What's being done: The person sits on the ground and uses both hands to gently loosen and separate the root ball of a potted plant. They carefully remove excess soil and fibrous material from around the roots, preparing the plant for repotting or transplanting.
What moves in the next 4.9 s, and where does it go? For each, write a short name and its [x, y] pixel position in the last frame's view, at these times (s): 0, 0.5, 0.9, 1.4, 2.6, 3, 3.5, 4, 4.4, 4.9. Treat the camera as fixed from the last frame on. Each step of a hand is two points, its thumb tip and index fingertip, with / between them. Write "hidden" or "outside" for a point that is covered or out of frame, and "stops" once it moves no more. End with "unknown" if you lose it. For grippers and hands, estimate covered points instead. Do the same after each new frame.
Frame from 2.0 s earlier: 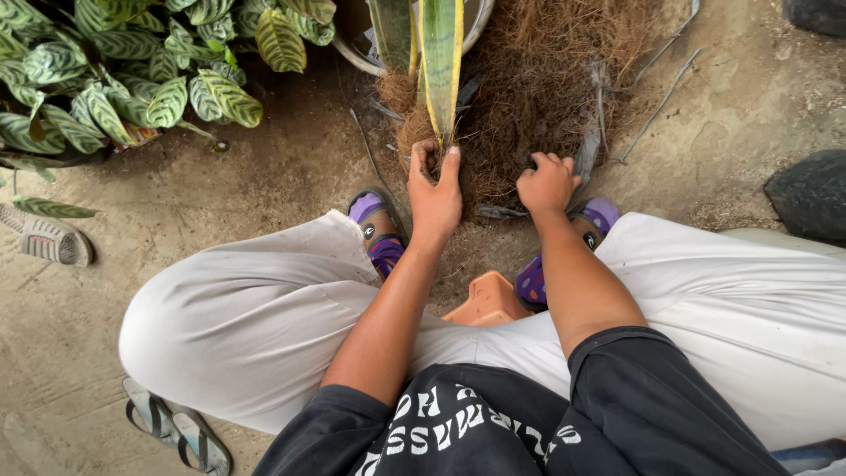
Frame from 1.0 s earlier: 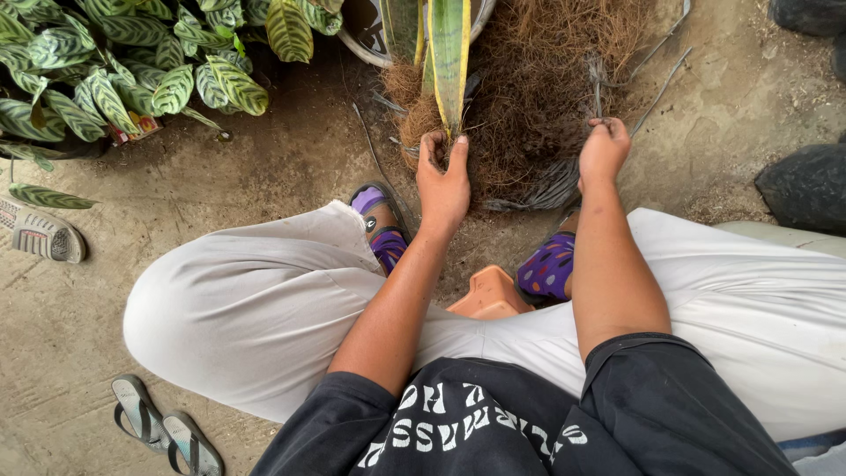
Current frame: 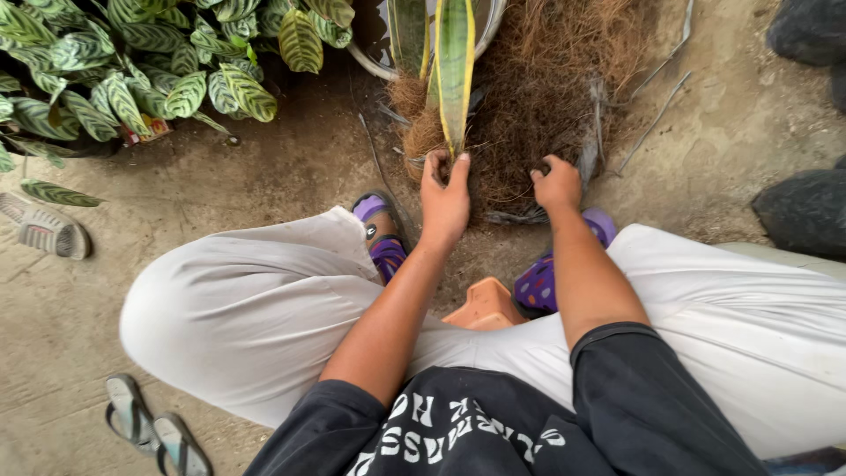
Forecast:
yellow-edged snake plant with dark root ball: [455, 90] [456, 83] [449, 80] [441, 71] [429, 64] [413, 74] [405, 75] [406, 63] [401, 73] [397, 60]
left hand: [461, 154]/[454, 157] [462, 152]/[463, 158] [454, 152]/[459, 154] [463, 160]/[452, 147] [465, 152]/[446, 133] [463, 158]/[449, 137] [461, 160]/[450, 147] [453, 147]/[453, 137] [454, 158]/[446, 148] [460, 161]/[451, 137]
right hand: [531, 168]/[543, 152] [565, 107]/[583, 92] [505, 194]/[511, 174] [492, 200]/[486, 177] [477, 194]/[483, 174] [471, 200]/[474, 174] [464, 209]/[464, 189] [459, 222]/[451, 194] [457, 225]/[444, 203] [447, 249]/[468, 192]

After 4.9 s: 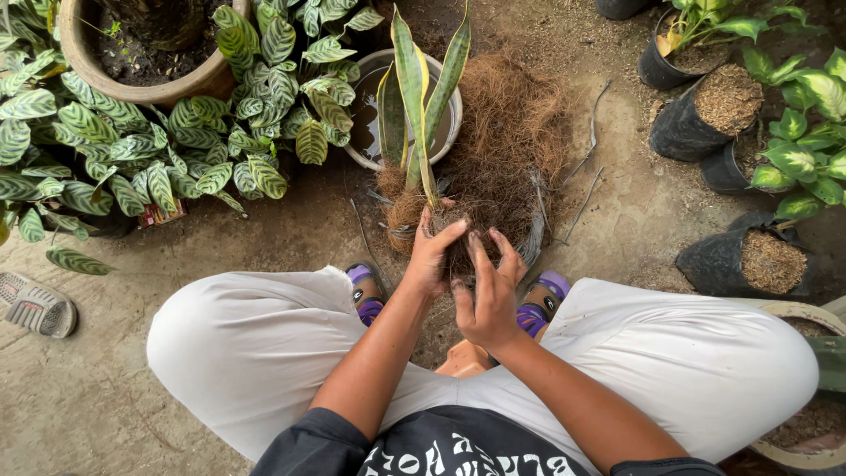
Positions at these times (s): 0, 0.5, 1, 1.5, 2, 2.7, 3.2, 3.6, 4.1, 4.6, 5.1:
left hand: [461, 223]/[451, 206] [459, 227]/[451, 212] [457, 222]/[452, 212] [467, 237]/[458, 207] [465, 228]/[456, 206] [448, 211]/[450, 206] [454, 226]/[448, 201] [442, 211]/[454, 207] [432, 206]/[447, 208] [436, 207]/[447, 214] [455, 216]/[449, 207]
right hand: [458, 284]/[475, 239] [464, 276]/[467, 243] [455, 278]/[463, 247] [477, 270]/[474, 241] [485, 261]/[475, 238] [462, 281]/[466, 236] [476, 273]/[474, 235] [461, 282]/[463, 241] [464, 281]/[462, 244] [469, 267]/[465, 240] [465, 257]/[471, 235]

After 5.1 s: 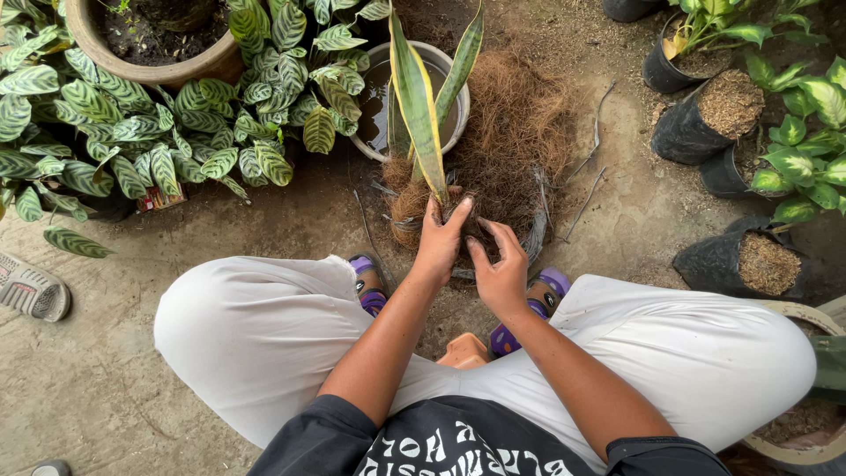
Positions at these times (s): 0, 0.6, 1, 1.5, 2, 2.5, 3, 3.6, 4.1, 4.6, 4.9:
yellow-edged snake plant with dark root ball: [427, 148] [425, 148] [425, 144] [439, 149] [441, 147] [437, 143] [439, 144] [420, 141] [396, 162] [410, 145] [407, 140]
left hand: [465, 202]/[458, 194] [465, 208]/[456, 198] [467, 210]/[456, 196] [459, 200]/[468, 181] [461, 208]/[464, 193] [462, 208]/[460, 194] [463, 213]/[463, 198] [446, 199]/[451, 184] [442, 198]/[444, 195] [466, 211]/[449, 177] [470, 214]/[448, 178]
right hand: [473, 243]/[479, 222] [463, 265]/[474, 238] [462, 271]/[470, 239] [483, 249]/[491, 219] [467, 260]/[475, 230] [476, 271]/[490, 223] [473, 264]/[483, 226] [482, 229]/[476, 220] [463, 246]/[469, 225] [486, 228]/[484, 217] [482, 229]/[482, 217]

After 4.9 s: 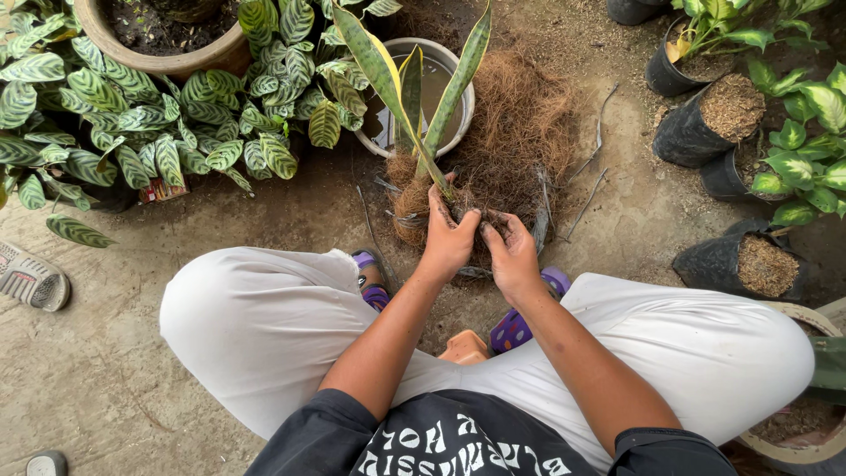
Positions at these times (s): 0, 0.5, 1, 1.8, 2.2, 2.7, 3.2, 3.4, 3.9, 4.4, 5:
yellow-edged snake plant with dark root ball: [412, 138] [419, 140] [419, 139] [411, 145] [413, 146] [420, 139] [416, 145] [414, 147] [416, 147] [422, 142] [433, 143]
left hand: [474, 212]/[452, 176] [470, 218]/[454, 179] [474, 221]/[454, 175] [467, 213]/[442, 171] [468, 212]/[443, 172] [480, 213]/[449, 171] [464, 203]/[446, 176] [460, 197]/[444, 178] [456, 197]/[435, 177] [466, 217]/[429, 184] [476, 212]/[449, 178]
right hand: [486, 227]/[485, 215] [491, 223]/[490, 218] [491, 221]/[489, 215] [485, 225]/[484, 214] [486, 229]/[482, 213] [489, 226]/[487, 213] [480, 231]/[477, 220] [474, 232]/[474, 223] [471, 235]/[471, 229] [484, 226]/[480, 221] [490, 224]/[483, 217]

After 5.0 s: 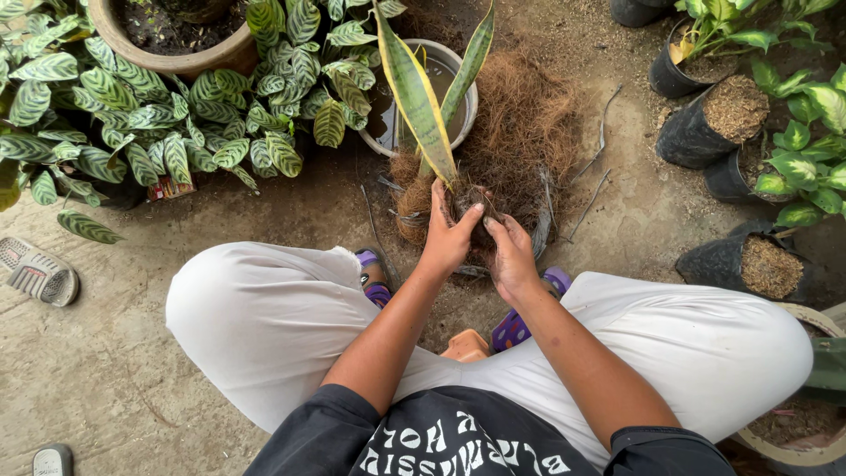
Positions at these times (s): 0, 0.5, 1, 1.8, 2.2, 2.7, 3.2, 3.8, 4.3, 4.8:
yellow-edged snake plant with dark root ball: [435, 140] [424, 145] [415, 151] [414, 149] [401, 145] [406, 137] stops
left hand: [477, 209]/[451, 175] [467, 206]/[447, 176] [466, 204]/[441, 178] [464, 207]/[439, 180] [464, 195]/[440, 174] [463, 194]/[444, 174] [447, 188]/[436, 176] [461, 198]/[447, 180] [461, 197]/[434, 174] [468, 207]/[446, 180]
right hand: [491, 220]/[485, 214] [485, 224]/[484, 218] [481, 232]/[490, 215] [478, 234]/[478, 217] [472, 236]/[479, 212] [475, 230]/[479, 211] [469, 239]/[472, 214] [474, 235]/[485, 209] stops

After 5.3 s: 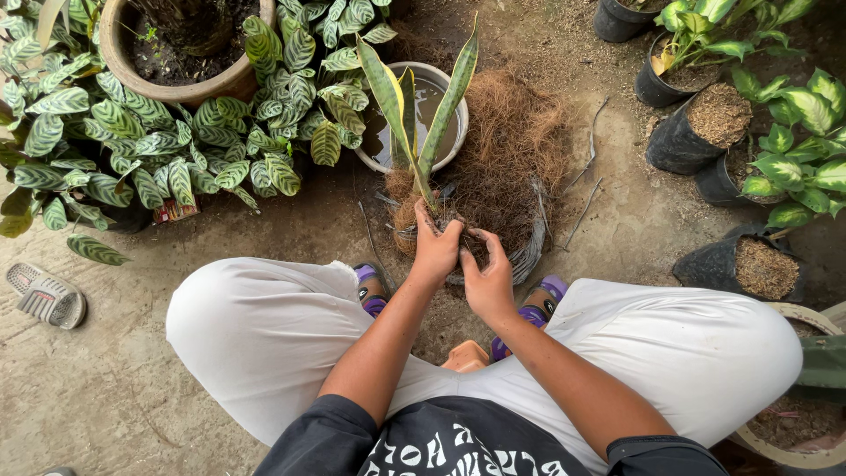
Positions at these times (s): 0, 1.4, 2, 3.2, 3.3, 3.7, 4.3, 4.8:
yellow-edged snake plant with dark root ball: [410, 159] [461, 143] [482, 140] [492, 129] [502, 132] [514, 127] [486, 125] [489, 123]
left hand: [456, 223]/[435, 193] [484, 227]/[463, 189] [488, 219]/[476, 185] [499, 206]/[487, 186] [509, 210]/[496, 187] [517, 209]/[506, 184] [493, 201]/[489, 184] [476, 196]/[485, 197]
right hand: [463, 250]/[470, 230] [500, 238]/[497, 234] [500, 233]/[499, 231] [510, 236]/[507, 232] [519, 234]/[516, 227] [520, 235]/[526, 230] [506, 238]/[522, 218] [472, 250]/[492, 211]

